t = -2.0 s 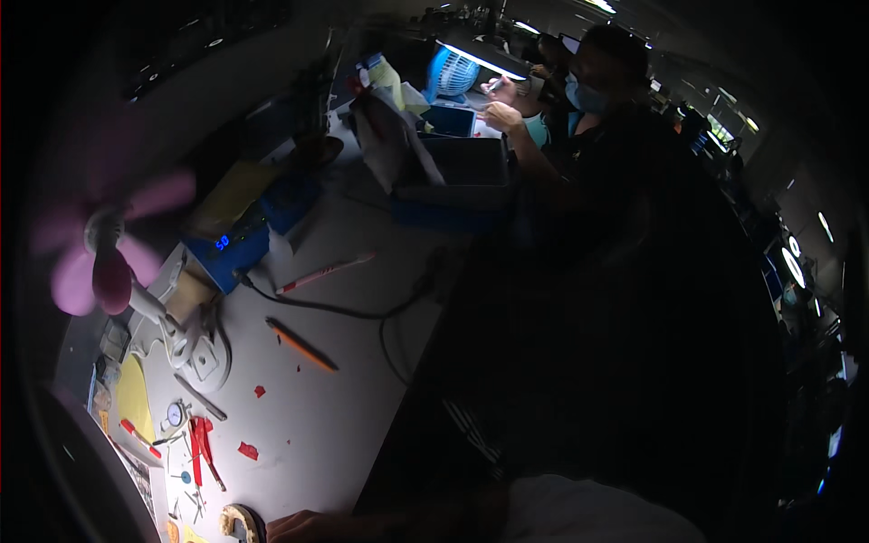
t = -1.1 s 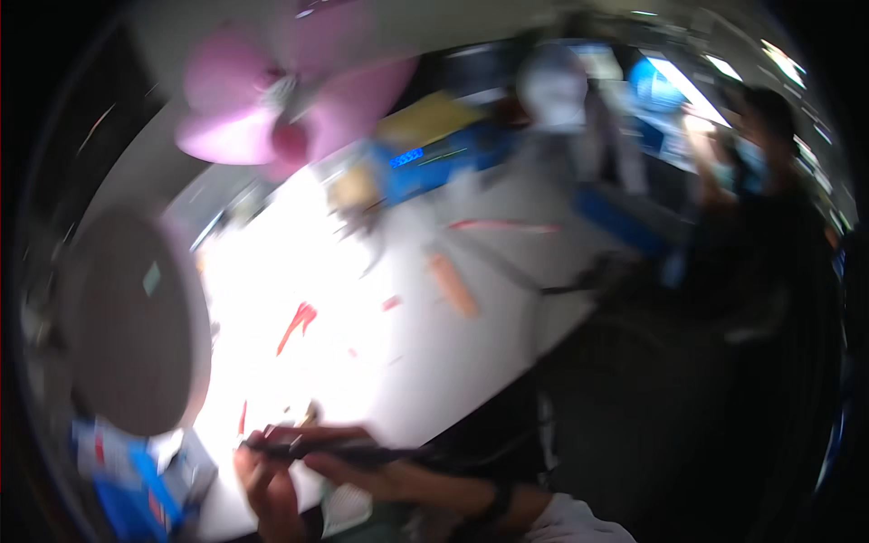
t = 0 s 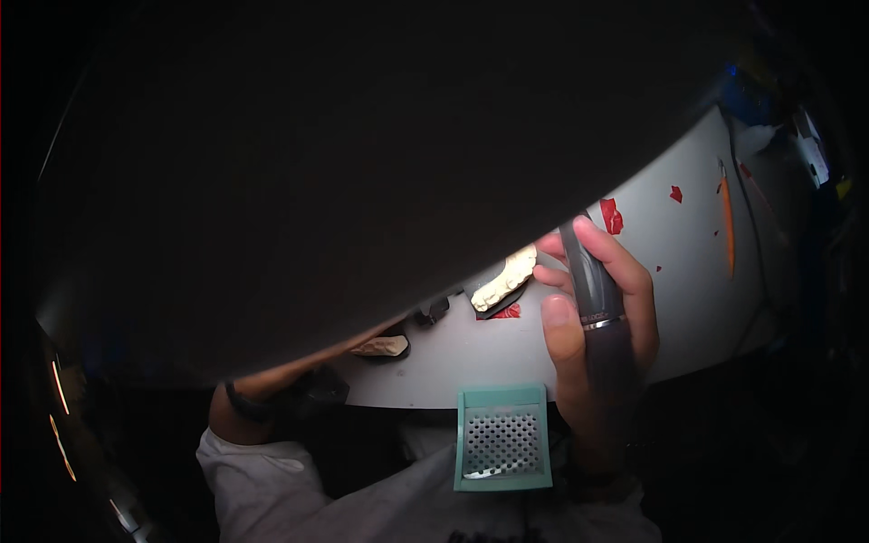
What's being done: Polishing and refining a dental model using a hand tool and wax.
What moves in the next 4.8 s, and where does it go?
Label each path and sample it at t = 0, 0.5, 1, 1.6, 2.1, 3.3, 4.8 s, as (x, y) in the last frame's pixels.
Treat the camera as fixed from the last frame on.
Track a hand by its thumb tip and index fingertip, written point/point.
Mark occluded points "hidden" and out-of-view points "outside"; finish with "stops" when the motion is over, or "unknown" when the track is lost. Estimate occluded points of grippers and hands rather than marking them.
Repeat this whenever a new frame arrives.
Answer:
dark rotary handpiece: (599, 310) (577, 325) (597, 340) (620, 397) (613, 399) (600, 402) (611, 389)
left hand: (467, 271)/(468, 211) (500, 254)/(491, 216) (485, 250)/(481, 226) (513, 316)/(522, 285) (514, 322)/(515, 300) (499, 318)/(500, 294) (506, 316)/(510, 295)
right hand: (544, 305)/(575, 228) (522, 311)/(550, 255) (529, 337)/(593, 248) (566, 421)/(590, 345) (561, 393)/(582, 346) (545, 379)/(566, 343) (555, 374)/(572, 334)

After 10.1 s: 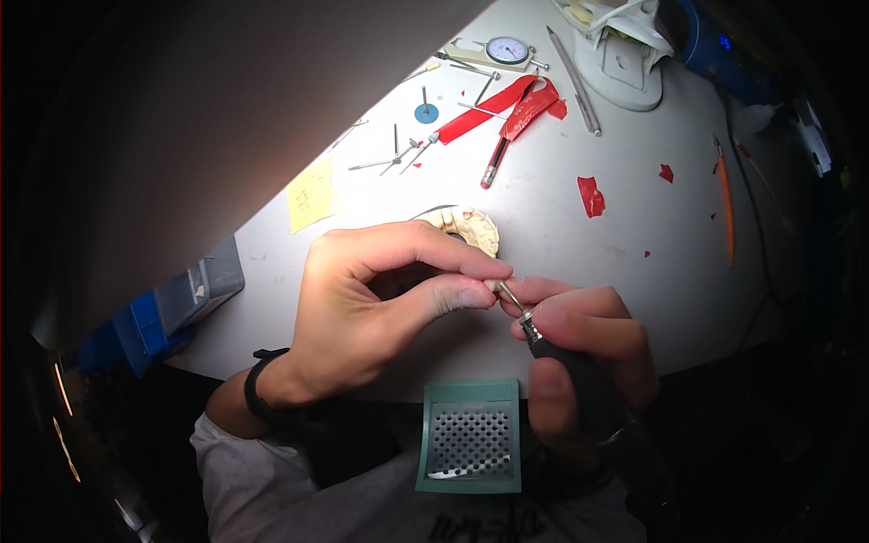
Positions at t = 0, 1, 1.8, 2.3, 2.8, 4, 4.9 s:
dark rotary handpiece: (592, 394) (597, 393) (595, 388) (599, 389) (603, 391) (620, 380) (611, 374)
small ivory dental crown: (493, 285) (494, 280) (489, 277) (490, 278) (491, 282) (447, 215) hidden
left hand: (478, 292)/(492, 270) (473, 280)/(508, 260) (477, 285)/(502, 257) (477, 288)/(503, 260) (479, 289)/(499, 262) (451, 233)/(438, 205) (441, 229)/(438, 210)

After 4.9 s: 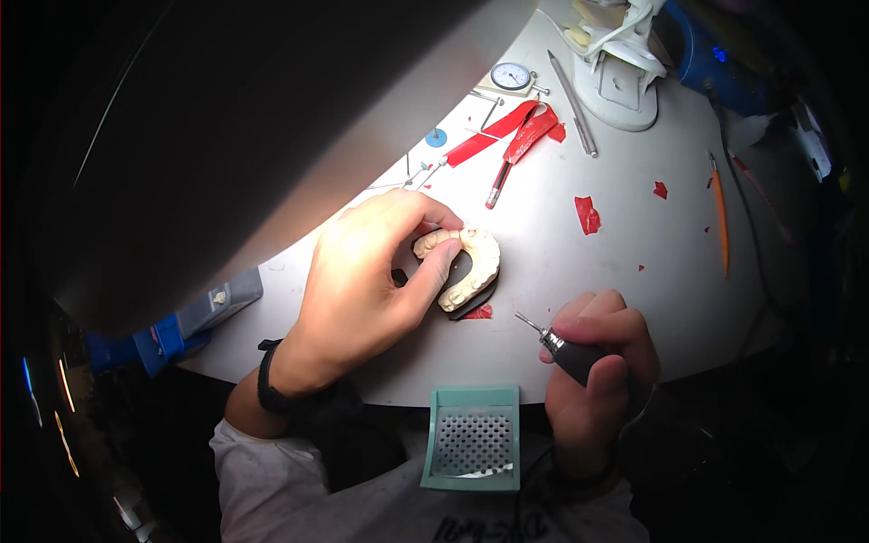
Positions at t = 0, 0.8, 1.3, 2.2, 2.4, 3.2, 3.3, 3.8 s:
dark rotary handpiece: (602, 377) (597, 397) (581, 407) (574, 401) (571, 402) (566, 404) (569, 405) (578, 402)
larger ivory dental crown: (447, 235) (466, 282) (492, 311) (489, 306) stops
left hand: (450, 246)/(447, 228) (459, 297)/(467, 262) (480, 323)/(488, 290) (478, 316)/(473, 290) (473, 320)/(466, 291) (473, 316)/(467, 287) (477, 313)/(471, 285) (474, 315)/(489, 284)
right hand: (596, 372)/(570, 326) (549, 392)/(565, 324) (529, 400)/(548, 343) (520, 371)/(530, 332) (514, 369)/(524, 332) (510, 367)/(520, 331) (510, 369)/(520, 333) (521, 370)/(536, 329)

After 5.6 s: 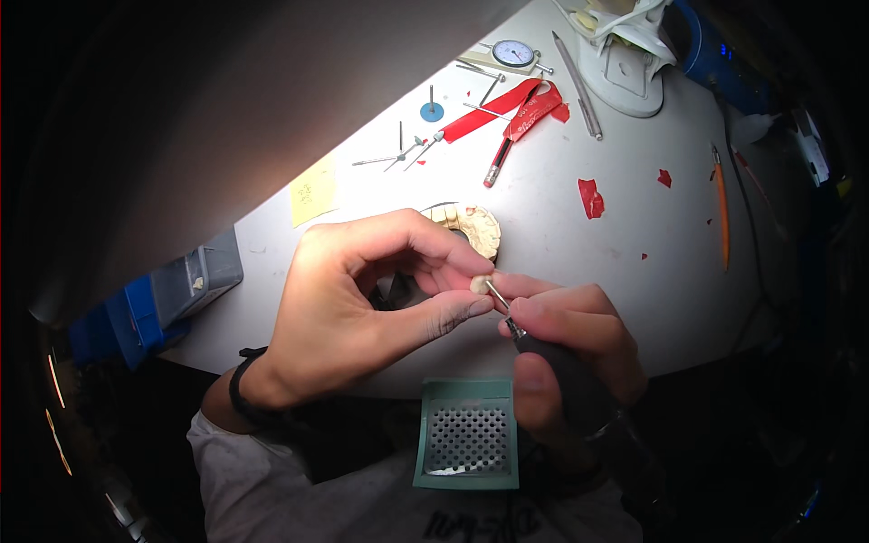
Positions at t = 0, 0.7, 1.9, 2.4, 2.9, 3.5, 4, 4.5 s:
dark rotary handpiece: (581, 396) (585, 393) (580, 388) (590, 386) (602, 391) (594, 390) (584, 391) (601, 386)
left hand: (476, 304)/(478, 265) (477, 300)/(482, 263) (474, 300)/(492, 271) (475, 294)/(492, 268) (475, 294)/(500, 264) (469, 293)/(509, 260) (468, 295)/(507, 262) (463, 285)/(500, 256)
right hand: (511, 352)/(527, 312) (512, 347)/(524, 309) (507, 350)/(526, 317) (516, 352)/(530, 311) (530, 356)/(545, 313) (519, 349)/(538, 308) (511, 354)/(528, 314) (526, 350)/(546, 306)

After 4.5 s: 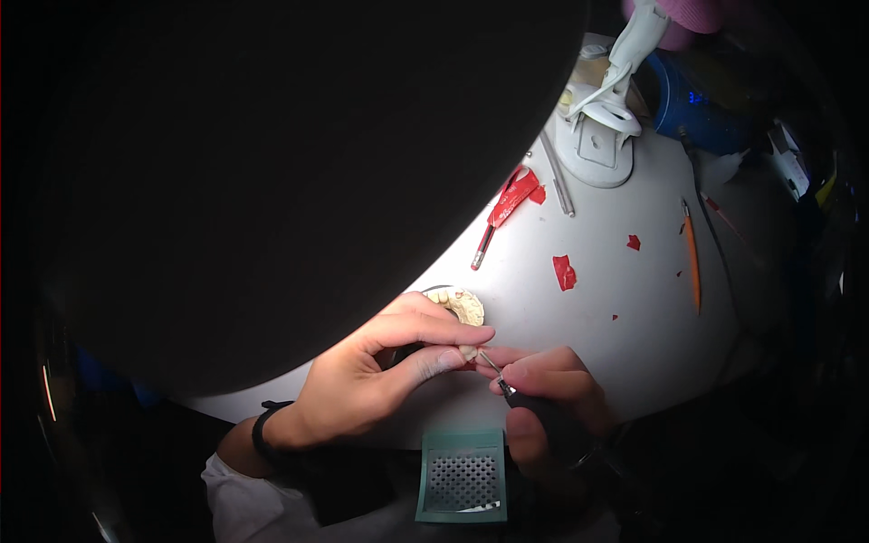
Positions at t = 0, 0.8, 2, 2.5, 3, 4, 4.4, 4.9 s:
dark rotary handpiece: (561, 433) hidden (553, 428) (565, 412) (568, 420) (536, 457) stops
larger ivory dental crown: (468, 353) hidden hidden hidden hidden (446, 393) stops
left hand: (453, 362)/(481, 338) (506, 294)/(503, 259) (380, 405)/(373, 388) (421, 410)/(423, 387) (429, 418)/(427, 396) (446, 406)/(439, 378) stops
right hand: (502, 409)/(514, 377) (424, 321)/(413, 285) (497, 380)/(501, 358) (517, 382)/(511, 350) (517, 389)/(512, 354) (490, 438)/(484, 405) (484, 436)/(478, 408) (480, 430)/(470, 401)

